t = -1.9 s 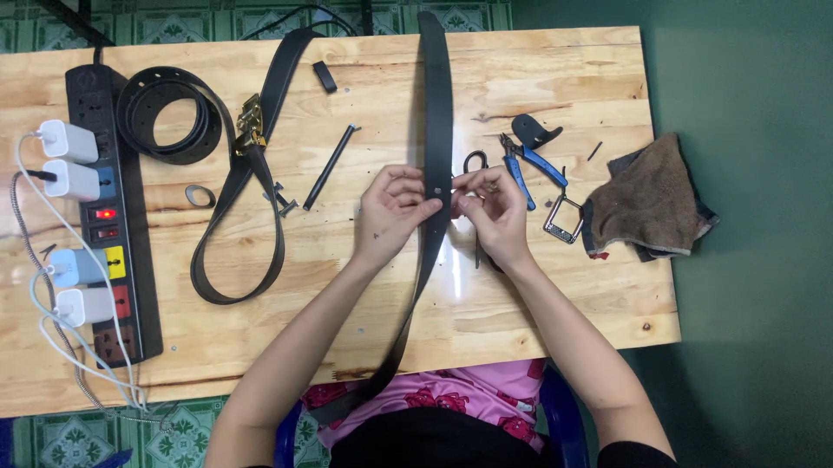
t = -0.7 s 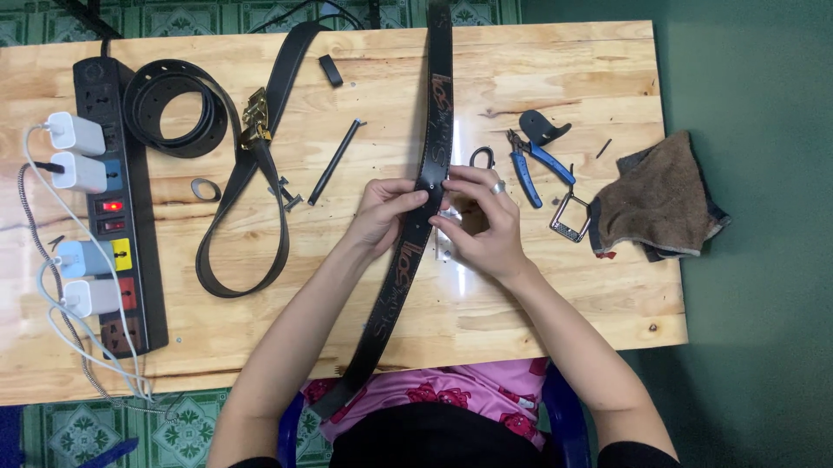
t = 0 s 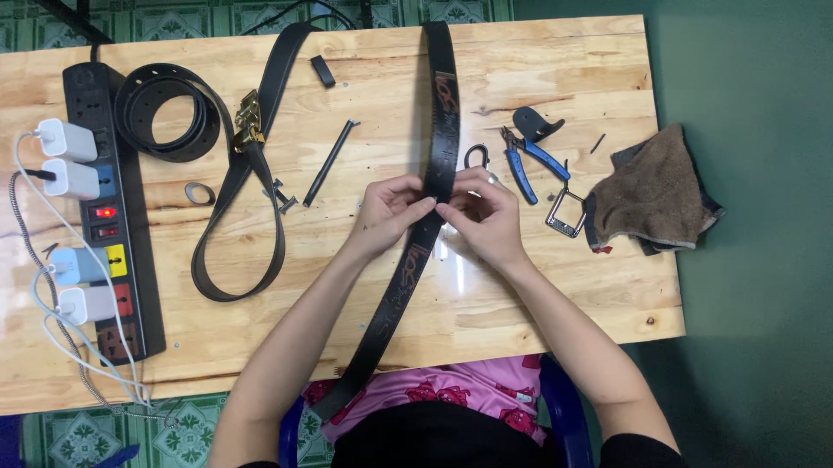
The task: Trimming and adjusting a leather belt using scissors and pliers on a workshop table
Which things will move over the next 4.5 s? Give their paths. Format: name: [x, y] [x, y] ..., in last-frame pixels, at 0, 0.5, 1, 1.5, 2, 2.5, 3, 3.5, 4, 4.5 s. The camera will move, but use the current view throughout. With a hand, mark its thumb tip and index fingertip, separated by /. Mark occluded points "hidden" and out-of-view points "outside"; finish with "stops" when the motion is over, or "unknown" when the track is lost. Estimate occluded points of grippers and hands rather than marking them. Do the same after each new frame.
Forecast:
left hand: [442, 198]/[437, 192] [437, 213]/[428, 211] [434, 213]/[426, 212] [423, 209]/[414, 206] [426, 215]/[428, 201] [434, 230]/[428, 226] [433, 240]/[426, 237] [428, 226]/[423, 210] [425, 219]/[426, 208] [426, 216]/[431, 207]
right hand: [436, 206]/[440, 188] [434, 213]/[443, 205] [434, 213]/[446, 208] [426, 217]/[434, 202] [437, 215]/[445, 198] [445, 223]/[447, 203] [442, 228]/[448, 173] [434, 224]/[438, 169] [440, 219]/[452, 183] [436, 220]/[450, 189]

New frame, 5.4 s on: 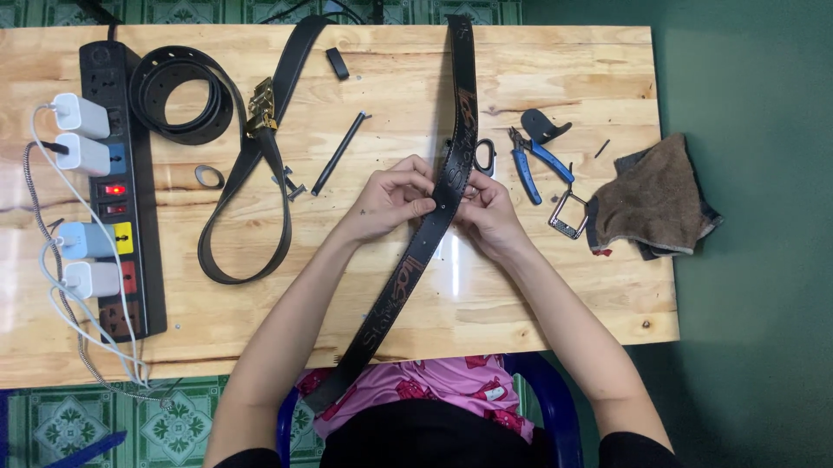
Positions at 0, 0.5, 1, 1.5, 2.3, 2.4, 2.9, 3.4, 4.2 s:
left hand: [438, 203]/[443, 191] [437, 208]/[440, 192] [438, 217]/[444, 199] [434, 200]/[442, 184] [432, 192]/[437, 175] [434, 191]/[437, 175] [440, 198]/[437, 191] stops
right hand: [444, 211]/[450, 181] [446, 212]/[449, 189] [442, 212]/[450, 196] [453, 205]/[449, 189] [450, 201]/[440, 190] [449, 201]/[440, 188] [446, 200]/[444, 196] [447, 203]/[443, 206] [443, 205]/[446, 195]

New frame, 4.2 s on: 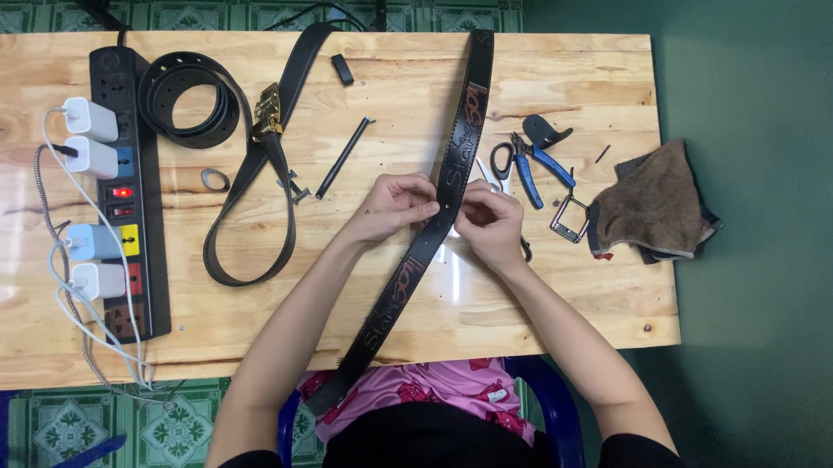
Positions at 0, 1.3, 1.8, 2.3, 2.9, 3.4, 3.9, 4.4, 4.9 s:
blue-handled cutting pliers: [532, 161] [532, 161] [532, 161] [532, 161] [532, 161] [530, 160] [540, 201] [471, 208] [472, 210]
left hand: [441, 208]/[442, 200] [444, 218]/[443, 211] [437, 207]/[436, 201] [430, 204]/[435, 197] [424, 209]/[432, 191] [424, 214]/[443, 198] [429, 211]/[441, 190] [429, 204]/[438, 188] [432, 203]/[436, 184]
right hand: [447, 208]/[451, 198] [447, 211]/[454, 214] [471, 204]/[464, 201] [576, 226]/[583, 221] [505, 231]/[512, 226] [527, 189]/[542, 189] [532, 230]/[528, 178] [466, 206]/[464, 177] [458, 211]/[467, 179]

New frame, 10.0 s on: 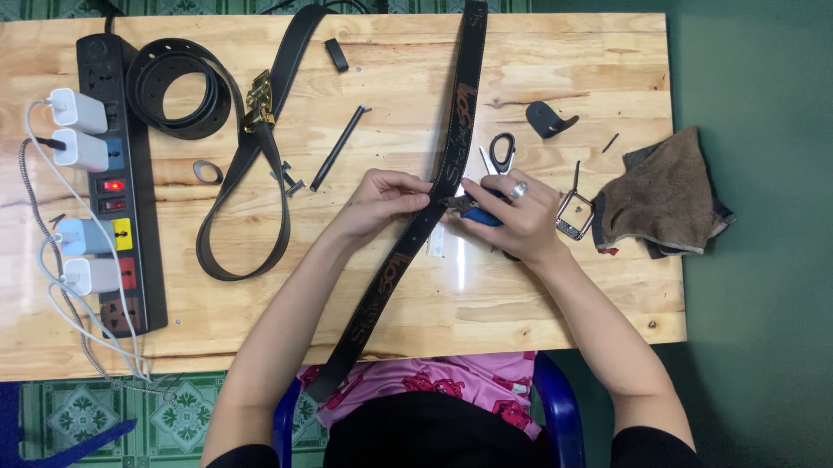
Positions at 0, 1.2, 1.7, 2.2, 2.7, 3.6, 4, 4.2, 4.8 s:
black leather belt strap with orange lettering: [437, 202] [430, 199] [430, 200] [425, 195] [410, 189] [405, 192] [402, 199] stops
blue-handled cutting pliers: [475, 208] [462, 212] [471, 218] [491, 188] [500, 176] [523, 161] [537, 166] stops
black-handled scissors: [498, 165] [498, 165] [498, 165] [498, 165] [498, 165] [498, 165] [493, 187] [494, 188] [514, 165]
left hand: [428, 202]/[434, 186] [421, 200]/[426, 181] [421, 197]/[426, 180] [420, 193]/[430, 183] [420, 196]/[451, 164] [396, 168]/[451, 168] [396, 169]/[446, 161] [395, 170]/[446, 158] [398, 174]/[447, 165]
right hand: [457, 208]/[461, 182] [448, 218]/[458, 183] [457, 218]/[463, 185] [478, 186]/[492, 154] [488, 170]/[506, 140] [516, 169]/[538, 143] [481, 187]/[498, 184] [492, 189]/[501, 182] [519, 171]/[529, 153]

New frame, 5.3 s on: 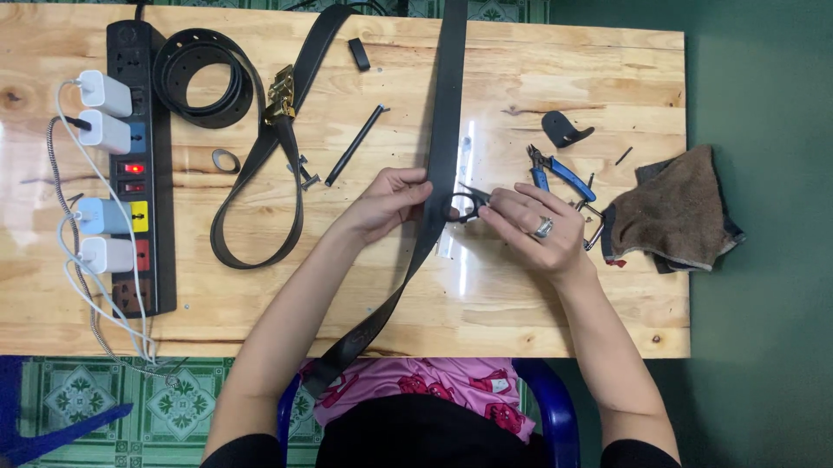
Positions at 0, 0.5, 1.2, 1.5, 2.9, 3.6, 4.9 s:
black leather belt strap with orange lettering: [439, 202] [442, 200] [441, 197] [435, 195] [427, 194] [429, 196] [422, 210]
black-handled scissors: [492, 203] [493, 213] [499, 214] [495, 213] [495, 208] [471, 218] [483, 220]
left hand: [433, 186]/[448, 180] [437, 194]/[444, 181] [435, 190]/[440, 174] [440, 191]/[438, 169] [434, 220]/[429, 136] [437, 207]/[434, 166] [418, 202]/[426, 178]
right hand: [498, 216]/[482, 215] [483, 223]/[475, 226] [480, 224]/[477, 227] [464, 223]/[462, 229] [496, 202]/[494, 204] [473, 211]/[473, 220] [505, 200]/[508, 186]

